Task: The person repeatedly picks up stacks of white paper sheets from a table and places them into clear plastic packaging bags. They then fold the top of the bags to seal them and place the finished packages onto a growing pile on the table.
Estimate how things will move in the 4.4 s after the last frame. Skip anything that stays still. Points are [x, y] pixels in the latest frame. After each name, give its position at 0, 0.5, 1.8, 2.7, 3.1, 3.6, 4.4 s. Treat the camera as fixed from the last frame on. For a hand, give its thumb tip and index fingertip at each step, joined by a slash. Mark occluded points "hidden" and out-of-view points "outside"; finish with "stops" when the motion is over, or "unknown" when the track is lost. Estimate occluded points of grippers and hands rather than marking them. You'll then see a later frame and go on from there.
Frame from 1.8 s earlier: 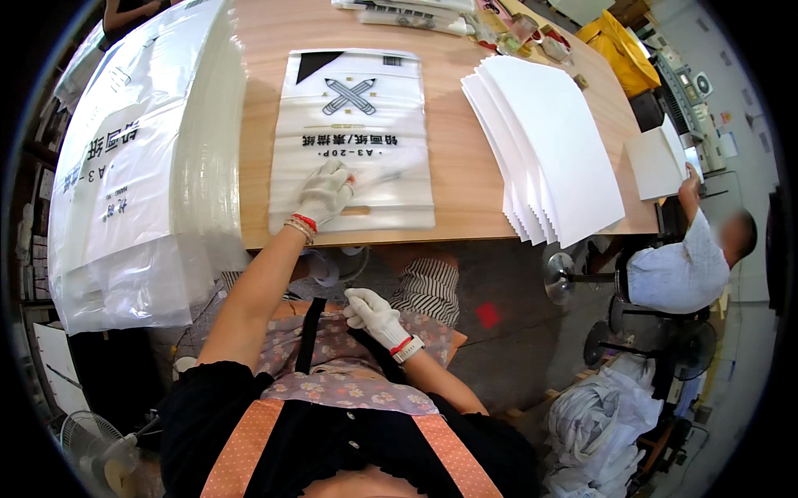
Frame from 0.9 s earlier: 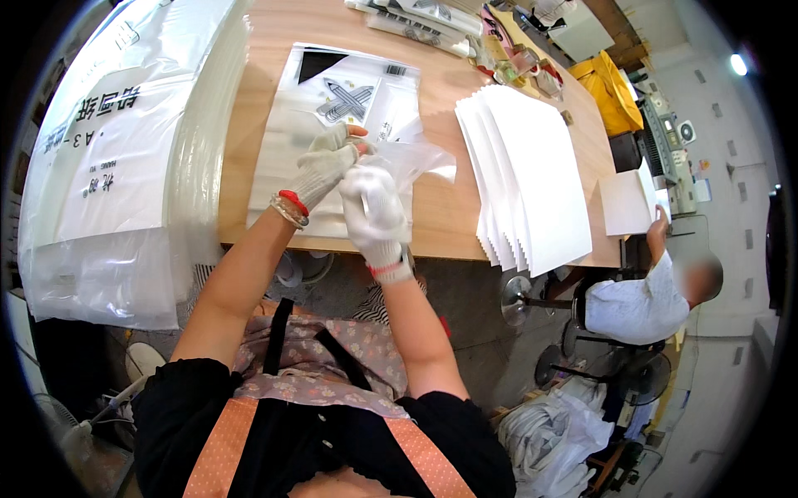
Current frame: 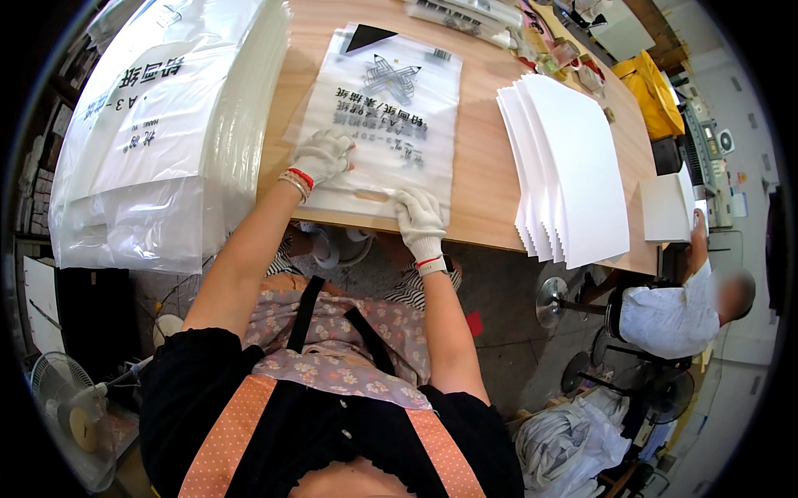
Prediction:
clear printed plastic bag: [378, 124] [377, 124] [405, 127] [408, 147] [408, 147] [401, 137] [415, 132]
stack of white paper sheets: [582, 164] [582, 164] [582, 164] [591, 178] [535, 232] [517, 244] [399, 201]
left hand: [348, 158]/[349, 148] [351, 135]/[353, 134] [435, 137]/[444, 104] [460, 301]/[468, 294] [476, 257]/[487, 238] [445, 235]/[453, 190] [413, 222]/[432, 209]
right hand: [401, 206]/[402, 195] [401, 206]/[402, 195] [392, 206]/[403, 186] [576, 248]/[591, 239] [548, 288]/[546, 291] [482, 291]/[493, 273] [469, 203]/[490, 194]

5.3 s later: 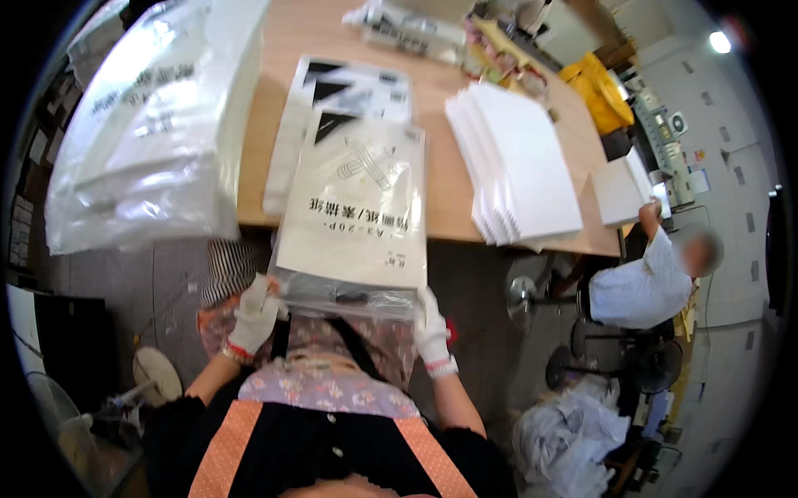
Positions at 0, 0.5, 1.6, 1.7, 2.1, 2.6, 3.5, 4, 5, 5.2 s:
clear printed plastic bag: [355, 209] [350, 206] [349, 169] [293, 139] [165, 76] [152, 88] stops
stack of white paper sheets: [355, 203] [352, 203] [344, 164] [288, 130] [166, 67] [155, 82] stops
clear printed plastic bag: [349, 102] [349, 102] [349, 102] [349, 102] [349, 102] [346, 157] [359, 151] [382, 144] [385, 171] [385, 171]
stack of white paper sheets: [530, 159] [530, 159] [530, 159] [530, 159] [530, 159] [530, 159] [530, 159] [530, 159] [490, 224] [489, 244]
left hand: [276, 302]/[280, 295] [264, 234]/[269, 236] [296, 277]/[315, 263] [172, 256]/[180, 233] [54, 203]/[54, 190] [351, 204]/[350, 181] [326, 135]/[331, 145] [422, 147]/[428, 115] [442, 264]/[446, 239] [420, 297]/[439, 258]
right hand: [407, 330]/[408, 313] [400, 269]/[399, 261] [384, 259]/[370, 249] [372, 222]/[356, 212] [211, 207]/[207, 217] [379, 306]/[373, 302] [379, 198]/[383, 195] [346, 188]/[352, 170] [516, 271]/[503, 268] [509, 286]/[485, 269]

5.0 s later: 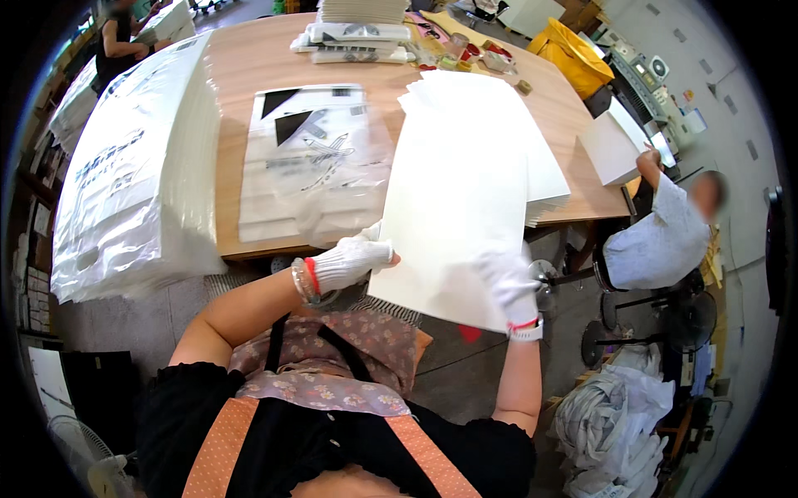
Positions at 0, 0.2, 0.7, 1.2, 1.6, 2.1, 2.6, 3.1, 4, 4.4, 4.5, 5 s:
clear printed plastic bag: [330, 174] [330, 174] [324, 173] [320, 168] [318, 206] [305, 245] [260, 182] [122, 149] [108, 158] stops
stack of white paper sheets: [455, 205] [456, 227] [484, 236] [333, 229] [317, 264] [300, 236] [256, 173] [119, 142] [109, 153] stops
clear printed plastic bag: hidden hidden hidden hidden [224, 142] [224, 142] [224, 142] [224, 142] [284, 151] [282, 143] [277, 145] [290, 158]
left hand: [399, 255]/[406, 230] [387, 293]/[397, 250] [361, 173]/[375, 155] [366, 240]/[371, 223] [255, 253]/[257, 249] [242, 322]/[238, 316] [213, 288]/[204, 295] [57, 275]/[57, 268] [308, 196]/[305, 202] [284, 140]/[287, 141] [297, 139]/[299, 136] [286, 151]/[282, 125]
right hand: [493, 248]/[475, 247] [487, 265]/[463, 254] [445, 314]/[454, 299] [393, 222]/[412, 209] [379, 270]/[385, 245] [394, 329]/[392, 312] [331, 263]/[316, 256] [167, 242]/[166, 239] [323, 232]/[318, 230] [332, 192]/[337, 188] [301, 182]/[305, 172] [391, 221]/[399, 202]

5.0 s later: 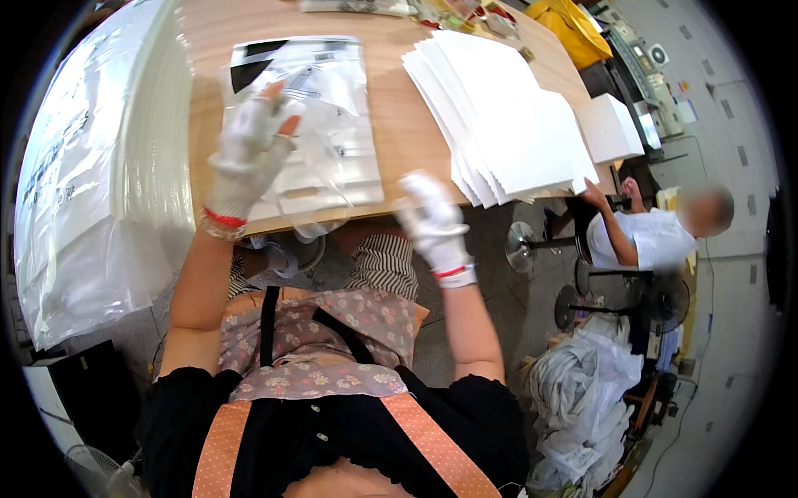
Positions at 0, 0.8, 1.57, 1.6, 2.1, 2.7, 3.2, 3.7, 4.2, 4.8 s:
clear printed plastic bag: [299, 137] [302, 135] [288, 143] [289, 141] [321, 129] [318, 245] [314, 218] [72, 167] [64, 151] [64, 151]
stack of white paper sheets: [496, 110] [462, 165] [465, 178] [446, 182] [330, 191] [318, 255] [312, 208] [75, 143] [65, 144] [65, 144]
clear printed plastic bag: hidden hidden hidden hidden hidden [271, 112] [271, 112] [271, 112] [271, 112] [289, 122]
left hand: [288, 122]/[284, 89] [405, 224]/[415, 201] [307, 106]/[321, 85] [312, 99]/[324, 82] [349, 211]/[354, 191] [251, 346]/[244, 328] [256, 320]/[259, 316] unknown
right hand: [403, 204]/[413, 182] [475, 237]/[475, 227] [422, 279]/[433, 259] [418, 282]/[425, 263] [388, 178]/[407, 171] [384, 327]/[391, 296] [420, 298]/[424, 276] [244, 195]/[229, 181] [275, 263]/[268, 258] [326, 221]/[320, 217]

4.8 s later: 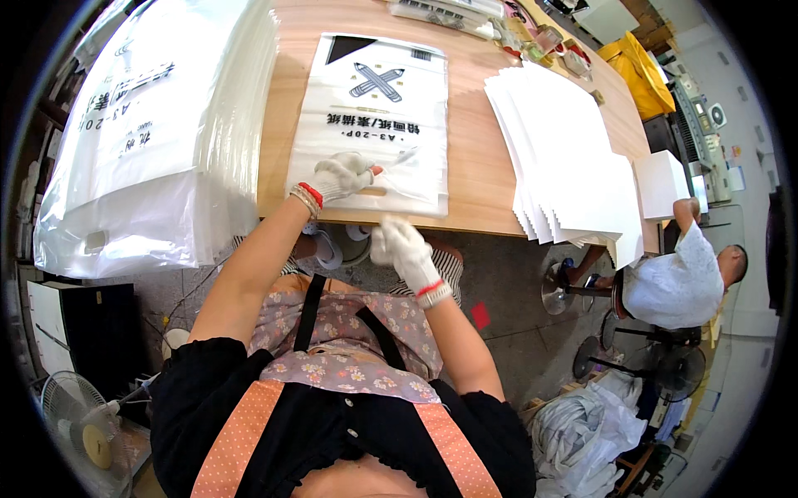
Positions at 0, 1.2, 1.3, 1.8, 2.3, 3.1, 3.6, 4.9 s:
clear printed plastic bag: [372, 122] [388, 136] [383, 132] [379, 134] [379, 134] [411, 128] [386, 165] [117, 112]
stack of white paper sheets: [567, 143] [568, 151] [565, 150] [535, 200] [512, 209] [408, 201] [377, 243] [123, 87]
left hand: [375, 172]/[360, 178] [369, 142]/[366, 104] [375, 161]/[379, 127] [477, 237]/[486, 219] [440, 244]/[453, 204] [432, 216]/[443, 192] [307, 212]/[304, 196] [29, 224]/[23, 224]
right hand: [388, 223]/[381, 219] [549, 219]/[578, 207] [560, 213]/[581, 201] [537, 252]/[542, 251] [477, 251]/[481, 236] [452, 208]/[482, 193] [446, 233]/[468, 213] [215, 199]/[206, 213]

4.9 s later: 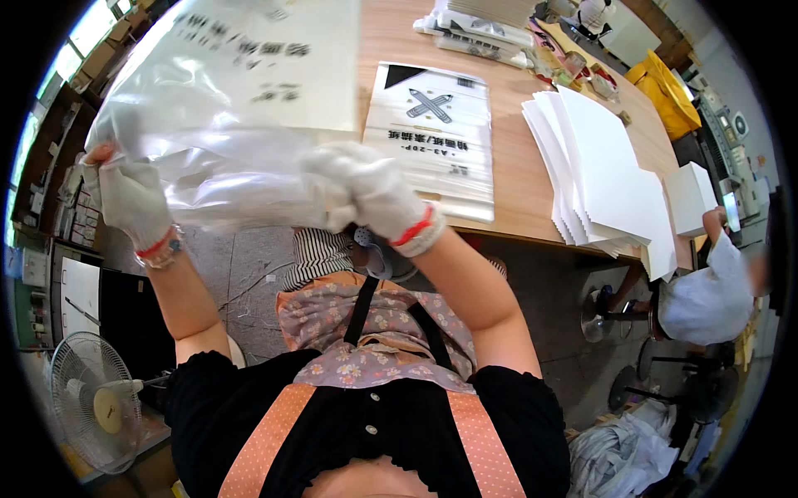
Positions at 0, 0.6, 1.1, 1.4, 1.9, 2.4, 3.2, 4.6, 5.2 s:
clear printed plastic bag: [237, 81] [254, 77] stops
clear printed plastic bag: [430, 137] [430, 137] [438, 137] [441, 137] [446, 131] [458, 150] [455, 154] [441, 177] [435, 226]
stack of white paper sheets: [598, 159] [598, 159] [598, 159] [598, 159] [598, 159] [595, 161] [555, 235] [435, 234] [437, 212]
left hand: [122, 146]/[116, 143] [421, 198]/[424, 190] [427, 166]/[427, 172] [428, 186]/[422, 185] [452, 132]/[448, 135] [445, 150]/[441, 122] [503, 254]/[506, 228] [371, 218]/[370, 207] [357, 298]/[364, 296]
right hand: [325, 155]/[310, 170] [432, 276]/[426, 274] [439, 273]/[432, 271] [435, 178]/[430, 179] [439, 151]/[440, 147] [581, 212]/[598, 202] [587, 279]/[567, 276] [498, 241]/[513, 222] [498, 329]/[507, 310]

